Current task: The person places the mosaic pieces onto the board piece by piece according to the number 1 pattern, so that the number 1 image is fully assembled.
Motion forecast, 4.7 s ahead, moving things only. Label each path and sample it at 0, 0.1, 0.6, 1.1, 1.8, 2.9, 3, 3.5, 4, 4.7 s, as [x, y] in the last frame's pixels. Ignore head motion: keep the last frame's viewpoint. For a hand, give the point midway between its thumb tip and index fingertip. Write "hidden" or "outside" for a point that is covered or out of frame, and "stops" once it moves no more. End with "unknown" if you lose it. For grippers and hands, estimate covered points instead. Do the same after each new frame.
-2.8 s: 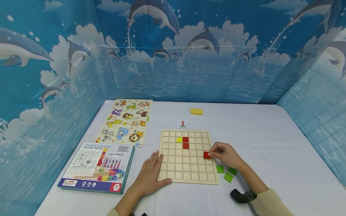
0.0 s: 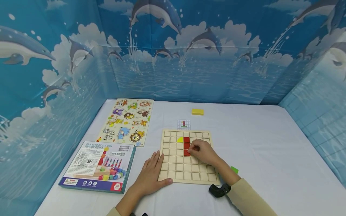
right hand: [194, 152] [194, 152] [195, 152] [203, 153] [215, 156] [235, 162] [236, 164] [237, 169] [237, 171] [236, 164]

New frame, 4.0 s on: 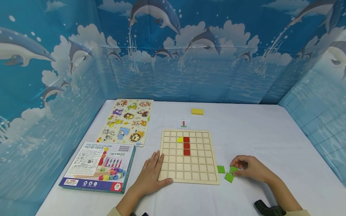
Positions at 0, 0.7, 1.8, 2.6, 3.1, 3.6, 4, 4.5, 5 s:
green square mosaic tile: [234, 170] [231, 167] [215, 160] [200, 159] [191, 158] [185, 159] [181, 159] stops
right hand: [236, 170] [235, 163] [219, 157] [204, 155] [195, 155] [189, 156] [185, 156] stops

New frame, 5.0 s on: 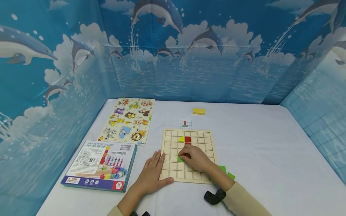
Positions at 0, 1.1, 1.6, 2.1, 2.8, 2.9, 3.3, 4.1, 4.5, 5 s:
green square mosaic tile: [223, 169] [223, 169] [223, 169] [223, 169] [222, 169] [222, 169] [222, 168] [215, 163] [208, 161] [201, 160]
right hand: [185, 157] [202, 158] [214, 156] [221, 157] [225, 168] [224, 168] [225, 169] [217, 164] [211, 163] [204, 161]

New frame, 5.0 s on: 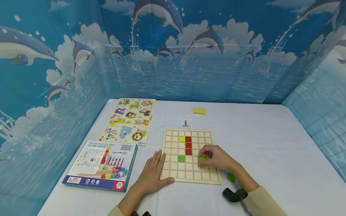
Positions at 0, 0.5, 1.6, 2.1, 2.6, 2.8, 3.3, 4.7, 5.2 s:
green square mosaic tile: [202, 160] [196, 158] [189, 159] stops
right hand: [204, 161] [197, 160] [191, 160] [191, 160] [192, 160] [194, 160] [202, 161] [230, 164] [235, 173]

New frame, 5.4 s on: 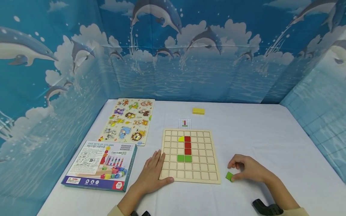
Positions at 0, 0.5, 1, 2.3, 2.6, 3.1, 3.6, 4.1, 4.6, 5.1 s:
green square mosaic tile: [230, 176] [229, 176] [229, 176] [227, 170] [223, 168] [216, 163] [208, 160] [202, 158] [196, 157] [196, 159]
right hand: [235, 174] [235, 175] [234, 175] [233, 167] [230, 165] [222, 160] [215, 157] [209, 155] [203, 155] [202, 157]

